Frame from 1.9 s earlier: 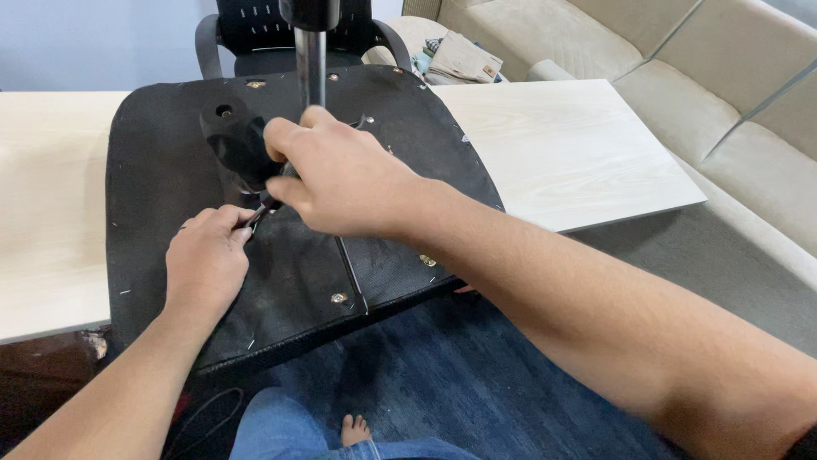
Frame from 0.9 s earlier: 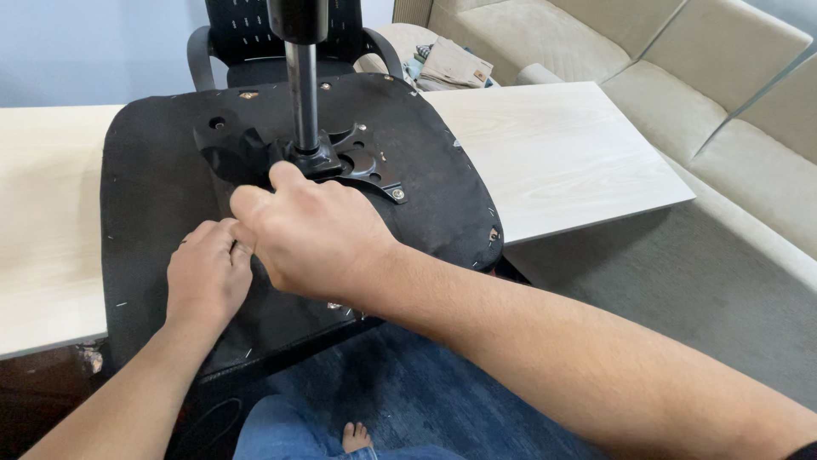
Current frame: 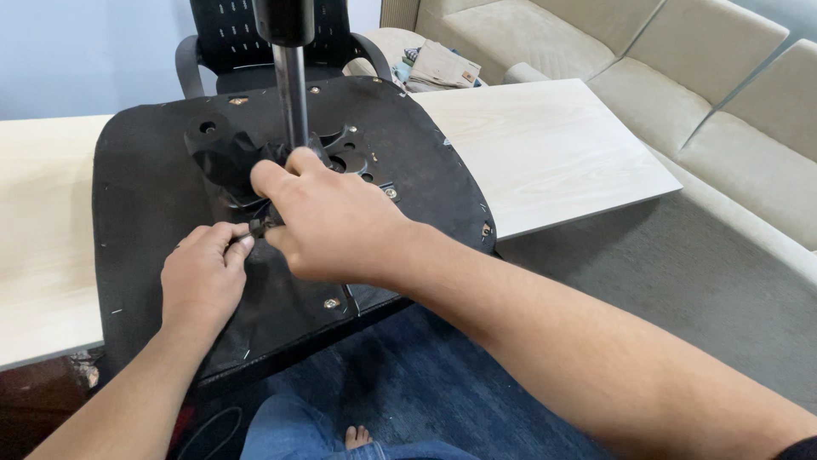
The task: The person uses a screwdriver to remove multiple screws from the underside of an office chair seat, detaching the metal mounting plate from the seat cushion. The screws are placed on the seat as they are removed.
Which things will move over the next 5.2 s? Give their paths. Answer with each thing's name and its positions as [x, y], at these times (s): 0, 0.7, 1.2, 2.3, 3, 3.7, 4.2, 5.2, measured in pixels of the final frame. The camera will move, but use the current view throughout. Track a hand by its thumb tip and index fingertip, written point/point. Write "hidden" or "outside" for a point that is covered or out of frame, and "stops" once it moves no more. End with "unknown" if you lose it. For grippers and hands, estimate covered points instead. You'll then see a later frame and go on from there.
black-handled screwdriver: [264, 222] [247, 222] [256, 209] [245, 218] [230, 209] [257, 206] [247, 216] [225, 228]
right hand: [276, 232]/[267, 186] [266, 233]/[243, 192] [256, 217]/[273, 189] [245, 196]/[267, 181] [240, 204]/[231, 170] [275, 208]/[270, 165] [244, 195]/[265, 178] [182, 180]/[186, 149]

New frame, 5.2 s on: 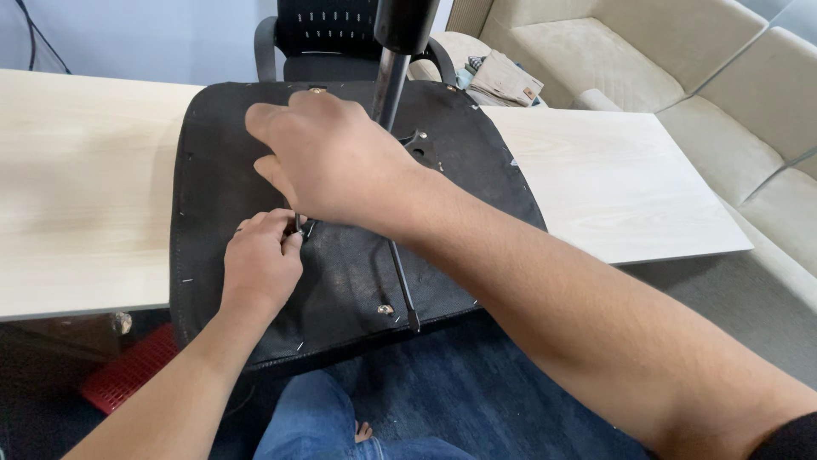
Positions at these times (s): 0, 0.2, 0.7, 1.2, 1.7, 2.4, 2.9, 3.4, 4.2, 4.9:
black-handled screwdriver: [297, 217] [305, 189] [306, 191] [306, 194] [295, 214] hidden hidden [301, 204] [288, 207] [291, 219]
right hand: [267, 165]/[277, 136] [296, 159]/[308, 131] [295, 187]/[303, 153] [316, 182]/[296, 159] [291, 188]/[287, 152] [288, 172]/[278, 126] [283, 177]/[308, 164] [322, 192]/[297, 154] [292, 195]/[297, 154] [293, 204]/[307, 166]

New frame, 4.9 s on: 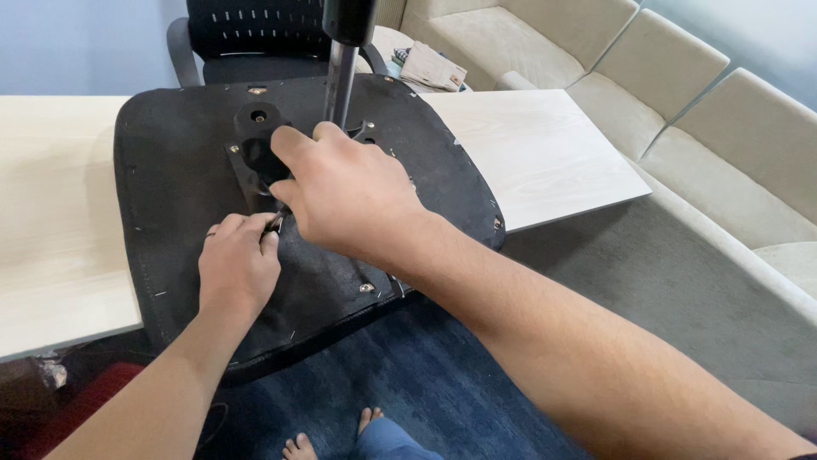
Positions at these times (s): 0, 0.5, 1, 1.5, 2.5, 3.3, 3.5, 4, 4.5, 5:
black-handled screwdriver: [283, 211] [315, 231] [347, 252] [462, 239] [393, 284] [338, 267] [335, 273] [352, 268] [359, 253] [362, 253]
left hand: [272, 232]/[274, 217] [277, 239]/[267, 232] [275, 235]/[282, 221] [350, 234]/[349, 224] [227, 251]/[225, 232] [258, 263]/[257, 234] [288, 253]/[301, 220] [302, 251]/[320, 221] stops
right hand: [284, 195]/[292, 158] [218, 203]/[245, 173] [314, 266]/[332, 240] [449, 225]/[450, 226] [357, 305]/[377, 265] [327, 291]/[337, 254] [349, 292]/[352, 273] [373, 279]/[374, 274] [383, 282]/[393, 256] [390, 259]/[385, 254]

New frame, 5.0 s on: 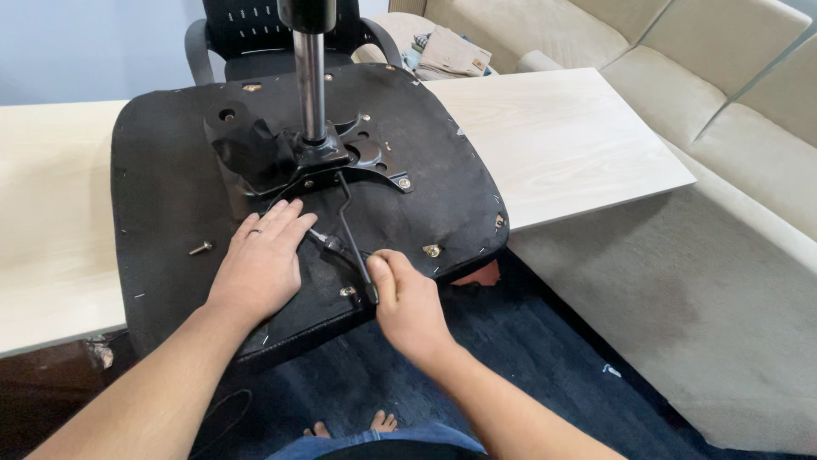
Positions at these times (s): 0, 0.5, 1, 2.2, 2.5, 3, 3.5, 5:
black-handled screwdriver: [345, 252] [350, 250] [346, 249] [364, 247] [359, 238] [363, 240] [355, 241] [360, 238]
right hand: [374, 258]/[371, 253] [374, 276]/[374, 244] [375, 253]/[368, 258] [376, 272]/[387, 244] [382, 258]/[386, 232] [381, 258]/[387, 233] [383, 253]/[382, 254] [383, 245]/[387, 232]

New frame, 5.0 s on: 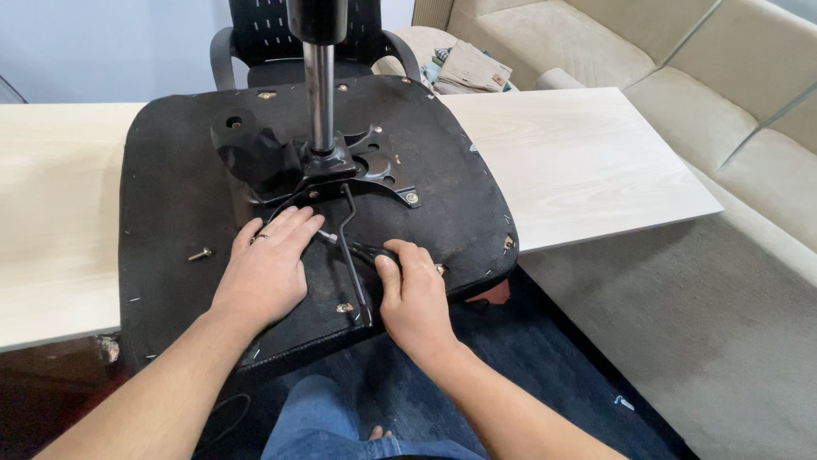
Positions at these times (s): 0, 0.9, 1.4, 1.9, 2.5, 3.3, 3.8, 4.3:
black-handled screwdriver: [359, 249] [359, 253] [359, 250] [358, 252] [352, 255] [346, 265] [349, 263] [345, 258]
left hand: [291, 257]/[315, 216] [291, 255]/[316, 215] [290, 256]/[317, 214] [292, 256]/[318, 216] [290, 254]/[317, 216] [291, 253]/[315, 215] [290, 253]/[316, 214] [302, 244]/[312, 217]
right hand: [381, 257]/[386, 244] [375, 272]/[387, 250] [376, 271]/[390, 245] [384, 248]/[387, 260] [372, 264]/[376, 259] [354, 304]/[372, 261] [354, 295]/[375, 259] [352, 288]/[366, 261]

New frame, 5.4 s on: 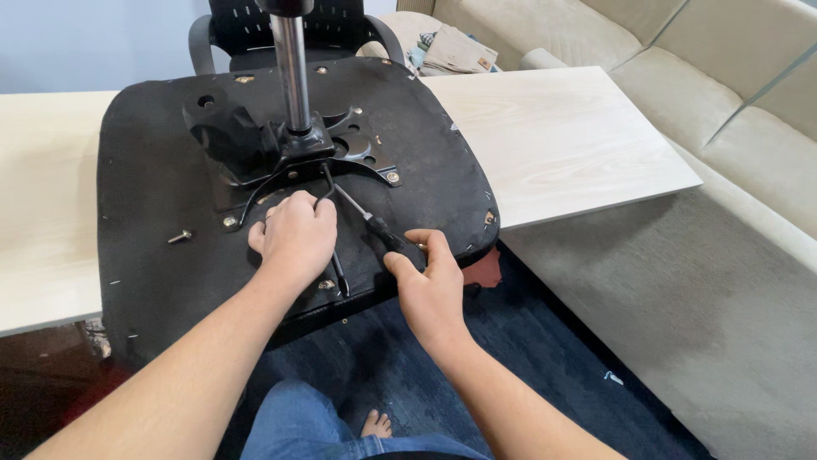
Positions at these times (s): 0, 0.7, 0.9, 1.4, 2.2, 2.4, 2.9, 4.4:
black-handled screwdriver: [382, 230] [372, 226] [370, 223] [358, 211] [338, 244] [335, 237] [333, 235] [387, 221]
left hand: [324, 203]/[320, 215] [311, 187]/[316, 204] [310, 206]/[319, 179] [313, 215]/[321, 180] [308, 240]/[310, 212] [307, 242]/[305, 207] [306, 242]/[301, 205] [346, 227]/[341, 222]
right hand: [392, 256]/[408, 239] [396, 246]/[392, 245] [389, 245]/[386, 244] [386, 219]/[369, 230] [347, 278]/[343, 256] [352, 250]/[348, 248] [352, 256]/[361, 225] [423, 226]/[417, 247]

